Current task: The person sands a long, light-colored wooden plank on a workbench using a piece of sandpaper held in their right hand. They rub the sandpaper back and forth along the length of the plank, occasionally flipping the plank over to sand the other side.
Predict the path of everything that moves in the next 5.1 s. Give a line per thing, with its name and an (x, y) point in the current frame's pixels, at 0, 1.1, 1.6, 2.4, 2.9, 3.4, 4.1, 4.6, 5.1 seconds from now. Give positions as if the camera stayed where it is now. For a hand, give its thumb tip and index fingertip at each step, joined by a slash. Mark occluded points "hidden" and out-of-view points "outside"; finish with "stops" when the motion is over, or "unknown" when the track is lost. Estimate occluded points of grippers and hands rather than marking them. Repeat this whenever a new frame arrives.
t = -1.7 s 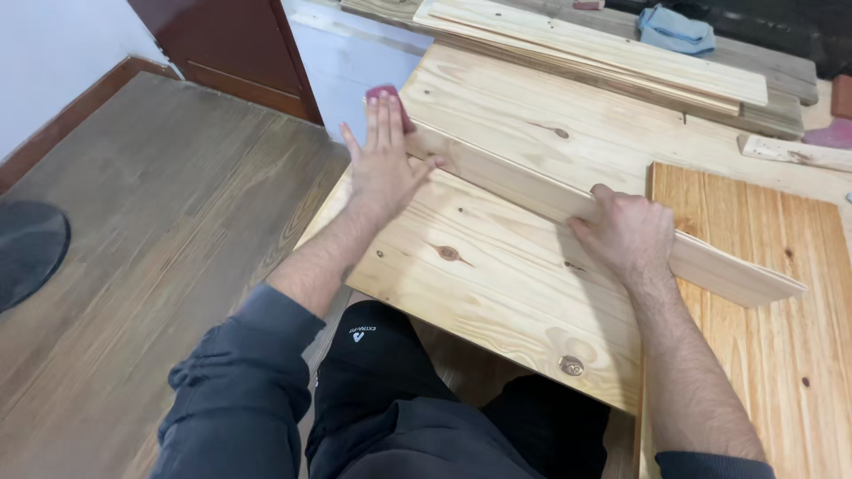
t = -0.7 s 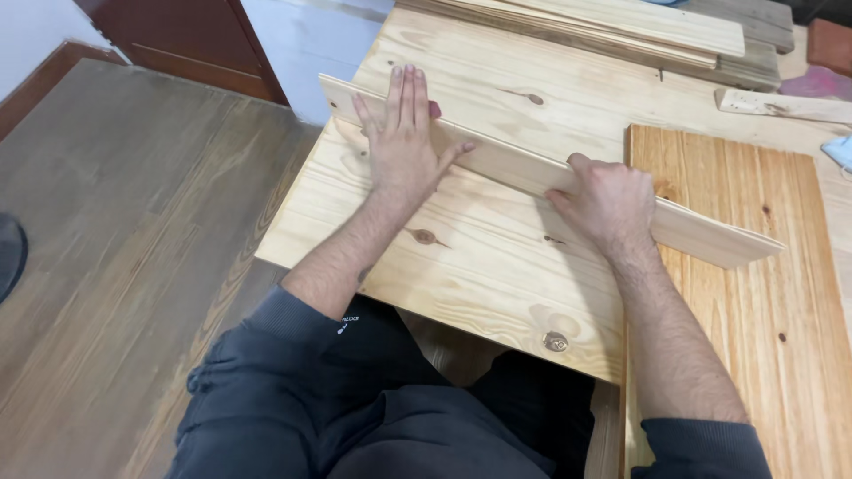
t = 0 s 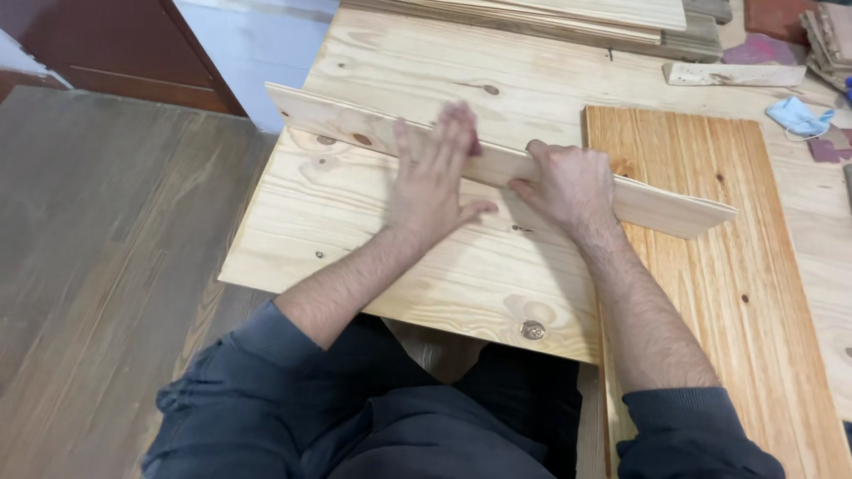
light pine plank with a large reddish knot: (495, 164) (482, 162) (478, 157) (481, 156) (487, 163) (475, 158) (468, 154) stops
maroon piece of sandpaper: (467, 140) (491, 152) (503, 149) (500, 149) (509, 150) (500, 144) (521, 140) (531, 134) (537, 141)
left hand: (496, 209)/(471, 119) (487, 166)/(503, 130) (488, 150)/(518, 127) (491, 151)/(510, 111) (470, 166)/(467, 140) (457, 158)/(450, 135) (453, 154)/(452, 129) stops

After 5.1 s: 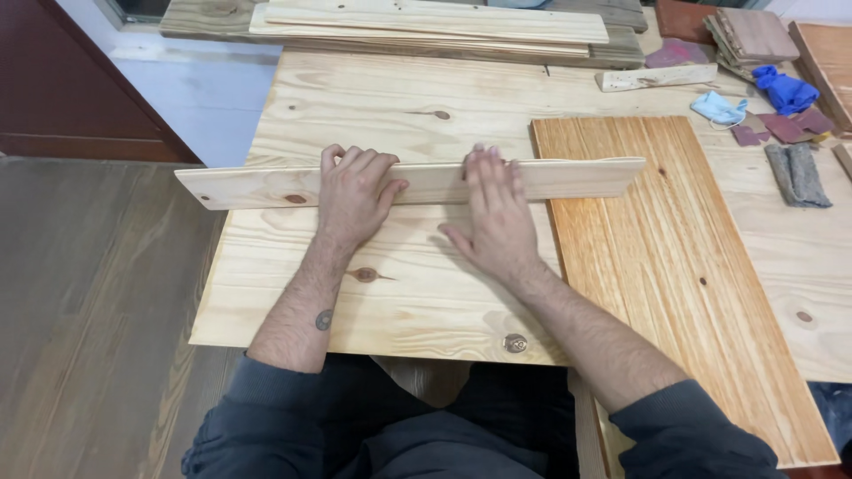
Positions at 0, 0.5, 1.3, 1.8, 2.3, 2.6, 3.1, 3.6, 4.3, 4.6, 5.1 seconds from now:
light pine plank with a large reddish knot: (415, 184) (391, 174) (391, 173) (390, 173) (387, 172) (386, 173) (385, 173) (384, 173) (382, 174) (404, 183) (420, 189)
maroon piece of sandpaper: (482, 164) (516, 139) (534, 138) (551, 136) (552, 135) (514, 138) (557, 134) (519, 139) (495, 142) (464, 157) (427, 175)
left hand: (402, 183)/(396, 163) (377, 177)/(369, 157) (375, 177)/(367, 158) (375, 175)/(366, 158) (374, 175)/(365, 158) (374, 175)/(365, 158) (375, 175)/(364, 158) (374, 174)/(365, 157) (373, 175)/(365, 158) (393, 184)/(385, 164) (402, 189)/(398, 168)
right hand: (439, 229)/(468, 158) (472, 186)/(512, 126) (494, 180)/(526, 123) (510, 172)/(545, 121) (501, 168)/(542, 120) (469, 179)/(507, 122) (514, 151)/(552, 111) (479, 184)/(518, 125) (457, 182)/(494, 122) (427, 212)/(460, 142) (420, 219)/(424, 157)

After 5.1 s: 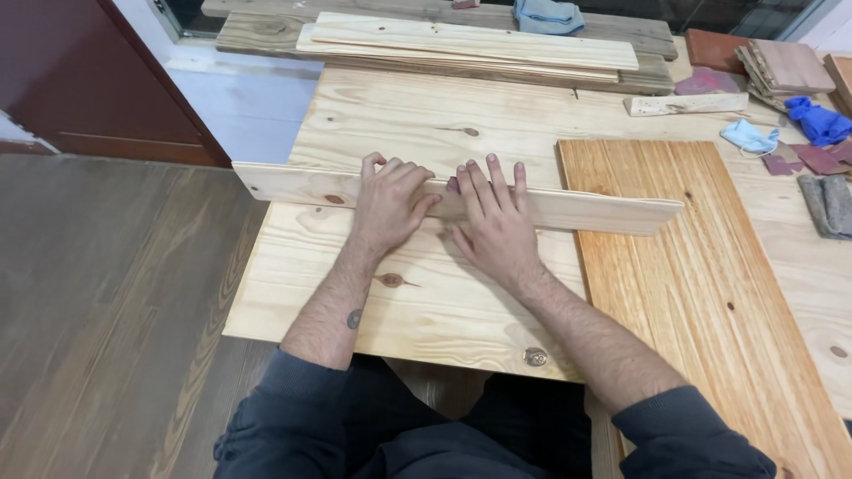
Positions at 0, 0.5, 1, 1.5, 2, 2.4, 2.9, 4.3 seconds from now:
maroon piece of sandpaper: (461, 186) (459, 188) (463, 184) (451, 180) (396, 177) (385, 178) (377, 184) (286, 162)
left hand: (435, 199)/(433, 179) (454, 189)/(464, 160) (472, 197)/(484, 173) (509, 229)/(470, 165) (466, 216)/(412, 161) (457, 219)/(401, 164) (437, 223)/(384, 170) (360, 181)/(297, 143)
right hand: (451, 228)/(460, 169) (464, 223)/(463, 169) (496, 208)/(522, 194) (496, 213)/(524, 194) (490, 210)/(523, 197) (490, 209)/(523, 198) (492, 210)/(525, 197) (497, 211)/(524, 196)

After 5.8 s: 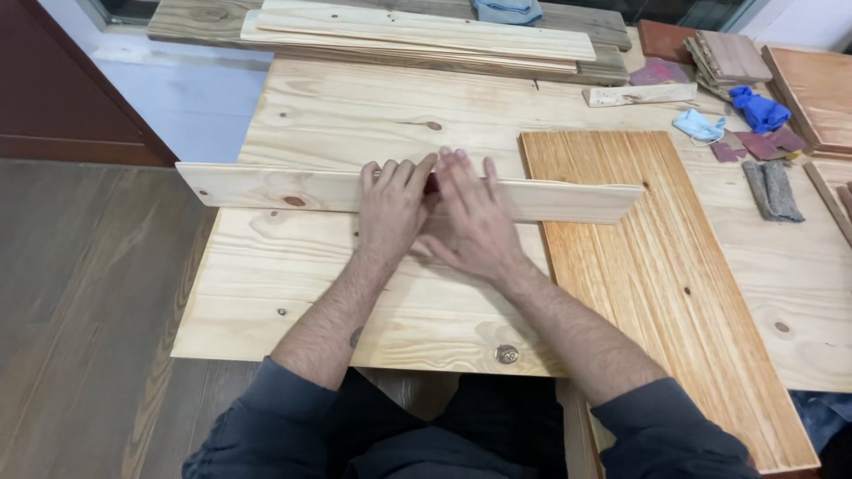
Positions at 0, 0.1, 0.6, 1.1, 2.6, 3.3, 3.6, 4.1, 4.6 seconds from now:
maroon piece of sandpaper: (435, 182) (444, 178) (456, 176) (490, 169) (502, 171) (500, 174) (471, 181) (538, 171) (525, 174)
left hand: (436, 199)/(432, 159) (431, 192)/(423, 158) (431, 208)/(414, 177) (429, 199)/(408, 173) stops
right hand: (419, 234)/(435, 162) (406, 247)/(420, 173) (421, 239)/(442, 162) (435, 214)/(480, 147) (459, 199)/(498, 142) (464, 207)/(498, 147) (441, 232)/(470, 166) (505, 193)/(542, 143) (489, 216)/(523, 160)

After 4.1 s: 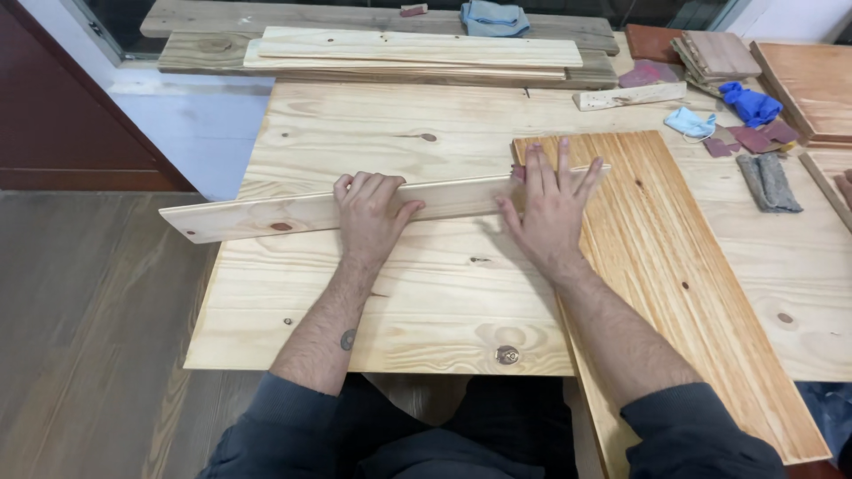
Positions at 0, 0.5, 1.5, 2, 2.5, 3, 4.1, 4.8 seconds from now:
maroon piece of sandpaper: (527, 174) (515, 178) (567, 174) (545, 182) (570, 176) (598, 169) (546, 176) (501, 183)
right hand: (497, 198)/(529, 148) (483, 220)/(512, 165) (539, 188)/(572, 145) (516, 219)/(548, 165) (540, 195)/(576, 153) (562, 193)/(604, 154) (524, 209)/(549, 159) (478, 224)/(503, 166)

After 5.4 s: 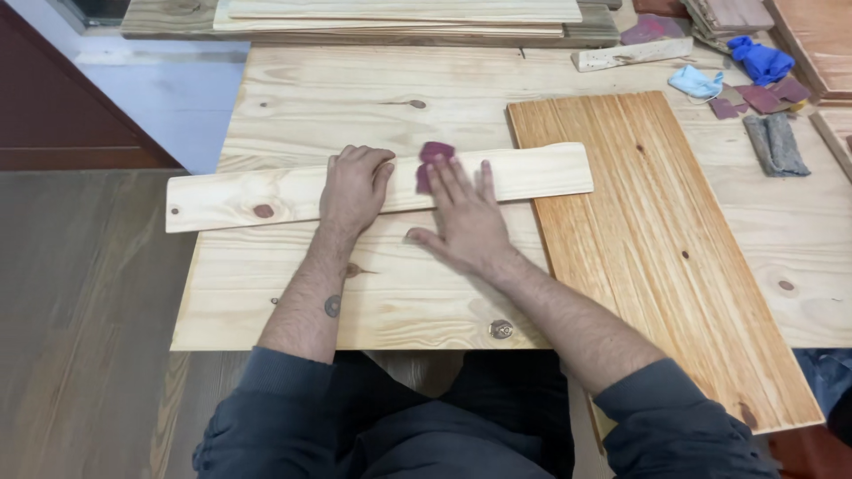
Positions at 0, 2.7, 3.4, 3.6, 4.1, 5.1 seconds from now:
light pine plank with a large reddish knot: (382, 188) outside stops
maroon piece of sandpaper: (434, 168) (554, 319) (538, 266) (535, 234) (543, 232) (485, 215)
light pine plank with small dark knots: (405, 8) (405, 8) (358, 102) (352, 168) (341, 208) (339, 198)
left hand: (391, 165)/(394, 158) outside (366, 128)/(365, 59) (344, 198)/(347, 132) (345, 235)/(343, 176) (367, 182)/(369, 164)
right hand: (403, 236)/(428, 170) (570, 354)/(553, 327) (534, 310)/(539, 277) (537, 250)/(542, 251) (539, 224)/(529, 214) (477, 206)/(461, 183)

